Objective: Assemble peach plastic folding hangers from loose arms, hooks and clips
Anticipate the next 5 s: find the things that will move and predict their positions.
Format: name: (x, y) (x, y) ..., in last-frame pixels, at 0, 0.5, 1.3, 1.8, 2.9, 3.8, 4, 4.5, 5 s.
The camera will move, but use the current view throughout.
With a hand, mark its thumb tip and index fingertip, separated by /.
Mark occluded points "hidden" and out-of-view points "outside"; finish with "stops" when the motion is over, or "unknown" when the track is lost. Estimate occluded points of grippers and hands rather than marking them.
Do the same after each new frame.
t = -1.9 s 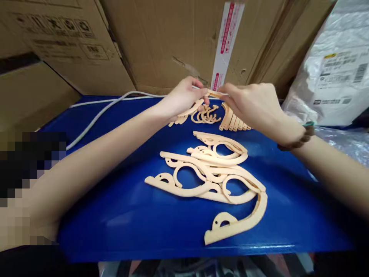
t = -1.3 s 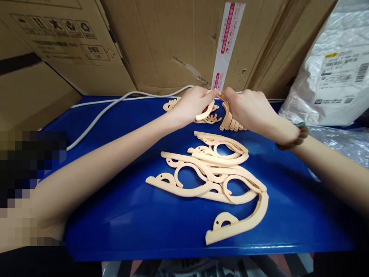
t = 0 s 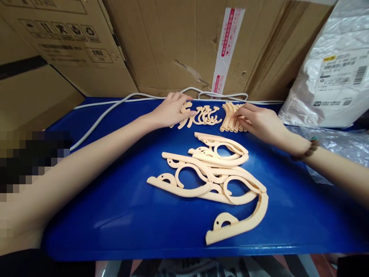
peach plastic folding hanger: (225, 152) (226, 151) (229, 132) (252, 120) hidden (206, 103) (210, 105) (208, 99) (215, 107)
left hand: (196, 112)/(192, 100) (192, 116)/(190, 104) (220, 114)/(220, 105) (219, 89)/(216, 96) (188, 94)/(178, 95) (213, 103)/(216, 102) (213, 106)/(217, 103) (215, 120)/(230, 104) (208, 129)/(220, 115)
right hand: (240, 119)/(234, 118) (224, 133)/(224, 132) (231, 113)/(227, 111) (233, 90)/(232, 94) unknown

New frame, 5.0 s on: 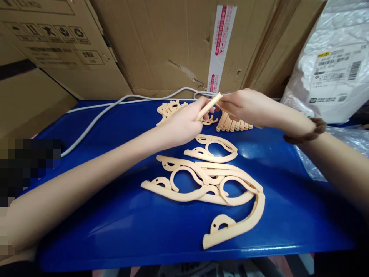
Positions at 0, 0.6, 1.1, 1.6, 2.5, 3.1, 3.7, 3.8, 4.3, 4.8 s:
peach plastic folding hanger: (210, 106) (212, 114) (212, 113) (190, 124) (221, 93) (246, 98) (245, 98) (235, 87) (206, 92) (207, 107)
left hand: (203, 129)/(215, 115) (206, 135)/(221, 122) (213, 126)/(219, 120) (209, 92)/(201, 113) (193, 81)/(183, 95) (198, 93)/(198, 106) (213, 97)/(203, 111) (213, 84)/(209, 110) (195, 94)/(200, 98) (200, 104)/(201, 112)
right hand: (221, 106)/(223, 111) (233, 107)/(236, 108) (233, 108)/(234, 111) (199, 96)/(200, 126) (221, 91)/(217, 93) (230, 80)/(221, 91) (247, 67)/(246, 61) (254, 63)/(262, 52) (223, 96)/(223, 96) (215, 105)/(221, 116)

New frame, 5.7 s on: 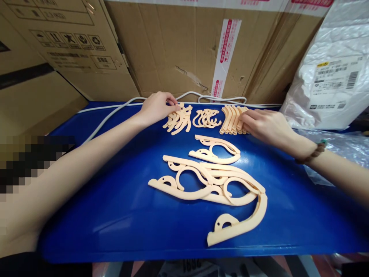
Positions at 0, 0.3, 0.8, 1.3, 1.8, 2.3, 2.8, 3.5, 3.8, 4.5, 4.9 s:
peach plastic folding hanger: (217, 150) (217, 150) (217, 151) (221, 142) (246, 126) (255, 129) (257, 109) (204, 103) (208, 100) (196, 123) (211, 134)
left hand: (181, 108)/(177, 106) (193, 120)/(192, 117) (200, 143)/(204, 139) (208, 125)/(208, 125) (216, 103)/(218, 108) (207, 93)/(201, 103) (196, 98)/(193, 97) (215, 110)/(219, 97) (211, 119)/(217, 108) (215, 97)/(211, 116) (212, 97)/(209, 114)
right hand: (244, 121)/(244, 122) (244, 125)/(239, 124) (244, 124)/(241, 123) (216, 130)/(216, 127) (228, 96)/(230, 96) (230, 101)/(231, 110) (253, 72)/(240, 72) (224, 98)/(224, 96) (228, 100)/(226, 110) (245, 112)/(245, 113) (215, 106)/(219, 117)

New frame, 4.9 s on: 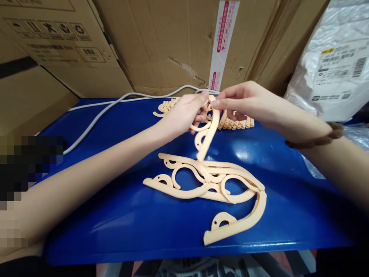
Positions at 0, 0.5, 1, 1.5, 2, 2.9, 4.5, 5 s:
peach plastic folding hanger: (208, 129) (228, 99) (253, 122) (270, 109) (208, 83) (246, 88) hidden (250, 114)
left hand: (209, 90)/(205, 107) (203, 88)/(203, 103) (209, 94)/(201, 108) (206, 104)/(199, 107) (201, 86)/(205, 95) (177, 78)/(178, 86) (170, 197)/(207, 155) (173, 195)/(215, 159)
right hand: (211, 99)/(216, 111) (221, 94)/(221, 94) (226, 96)/(230, 108) (247, 70)/(236, 71) (247, 78)/(246, 73) (239, 84)/(236, 92) unknown

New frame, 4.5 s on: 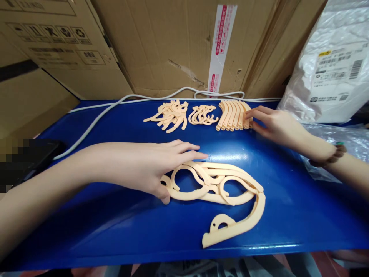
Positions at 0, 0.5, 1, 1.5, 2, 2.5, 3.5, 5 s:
peach plastic folding hanger: (181, 180) (184, 179) (189, 178) (219, 147) (239, 126) (237, 127) (279, 116) (199, 107)
left hand: (168, 198)/(205, 157) (172, 196)/(213, 160) (178, 190)/(216, 163) (216, 164)/(243, 123) (196, 110)/(196, 108) (203, 91)/(204, 104) (183, 90)/(180, 101) (209, 118)/(218, 105)

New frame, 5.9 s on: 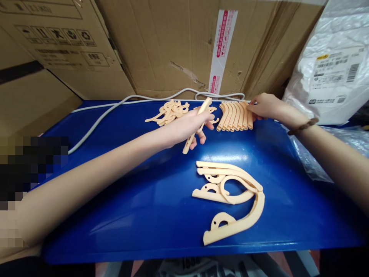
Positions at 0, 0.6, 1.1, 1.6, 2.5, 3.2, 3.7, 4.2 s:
peach plastic folding hanger: (197, 125) (197, 122) (216, 92) (225, 103) (251, 108) (216, 103) (246, 92) (247, 115)
left hand: (217, 117)/(211, 121) (216, 92)/(202, 114) (197, 85)/(196, 101) (199, 97)/(196, 111) (214, 97)/(211, 102) (214, 102)/(217, 110) (187, 93)/(190, 102) (179, 106)/(175, 100)
right hand: (250, 109)/(251, 116) (206, 133)/(204, 135) (223, 90)/(223, 102) (226, 100)/(223, 102) (241, 83)/(236, 85) (221, 108)/(223, 114) (237, 85)/(238, 90) (233, 109)/(229, 109)

